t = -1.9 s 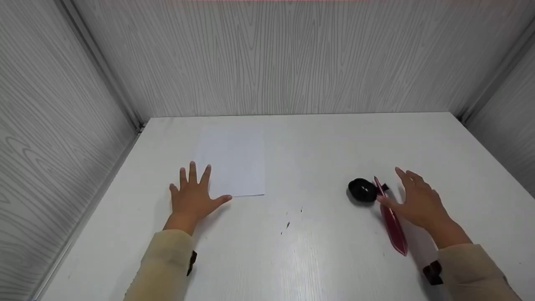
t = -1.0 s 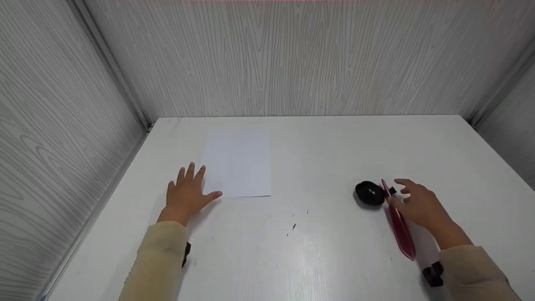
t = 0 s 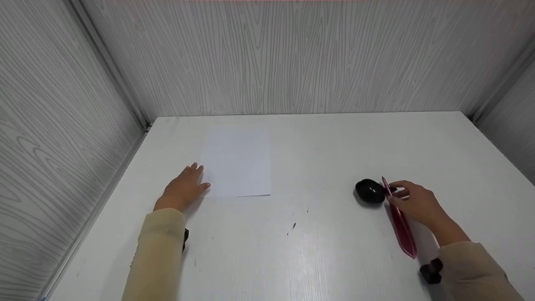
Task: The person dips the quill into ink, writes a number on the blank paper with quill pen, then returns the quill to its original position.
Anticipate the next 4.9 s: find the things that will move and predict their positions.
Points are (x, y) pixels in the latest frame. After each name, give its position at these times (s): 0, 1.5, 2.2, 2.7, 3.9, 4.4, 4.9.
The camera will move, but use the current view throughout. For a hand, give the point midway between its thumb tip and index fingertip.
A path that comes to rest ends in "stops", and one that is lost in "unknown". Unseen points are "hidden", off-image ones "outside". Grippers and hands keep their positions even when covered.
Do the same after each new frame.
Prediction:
red feather quill pen: (399, 218) (402, 219) (403, 217) (406, 214) (422, 191) (431, 183) (430, 185)
white sheet of paper: (237, 161) (243, 165) (252, 170) hidden (274, 181) (283, 184) (289, 188)
left hand: (202, 171) (208, 182) (217, 189) unknown

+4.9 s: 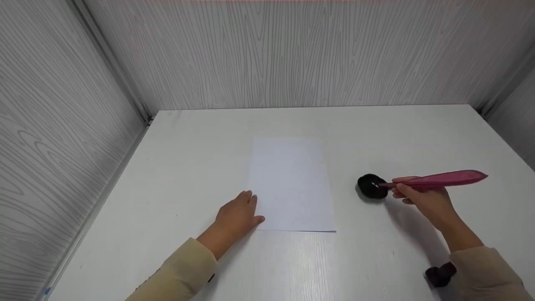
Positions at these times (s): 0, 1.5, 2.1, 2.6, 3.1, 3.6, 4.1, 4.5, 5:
red feather quill pen: (434, 181) (431, 180) (431, 172) (412, 165) (391, 160) (369, 161) (359, 164) (355, 166) (353, 167)
right hand: (391, 178) (390, 177) (386, 169) (371, 161) (354, 157) (337, 160) (329, 165) (327, 167) (325, 170)

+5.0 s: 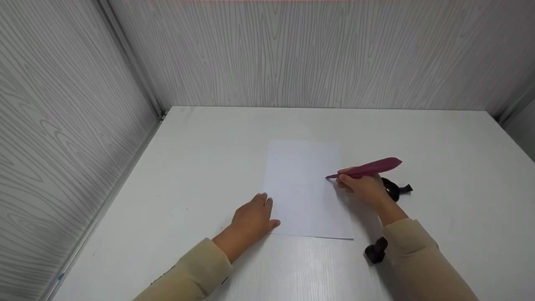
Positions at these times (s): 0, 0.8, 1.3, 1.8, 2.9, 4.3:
red feather quill pen: (364, 170) (358, 174) (356, 176) (355, 180) (358, 187) (376, 187)
right hand: (336, 171) (329, 177) (327, 183) (326, 188) (330, 198) (346, 196)

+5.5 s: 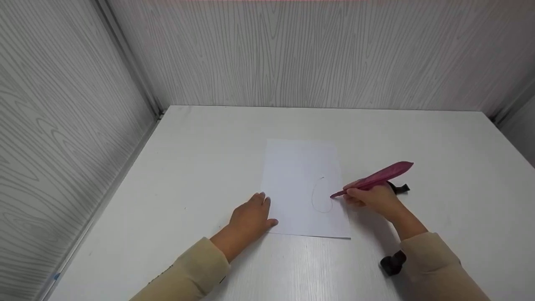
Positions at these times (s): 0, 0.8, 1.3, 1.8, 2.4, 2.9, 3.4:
red feather quill pen: (373, 180) (367, 177) (363, 177) (359, 177) (354, 178) stops
right hand: (342, 187) (338, 183) (333, 183) (330, 183) (326, 185) stops

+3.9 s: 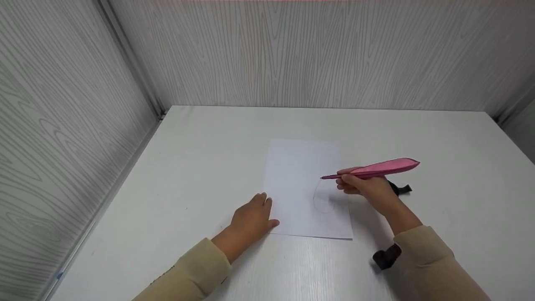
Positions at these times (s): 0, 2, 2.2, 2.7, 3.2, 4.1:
red feather quill pen: hidden (448, 173) (453, 174) (461, 180) (453, 185) (419, 222)

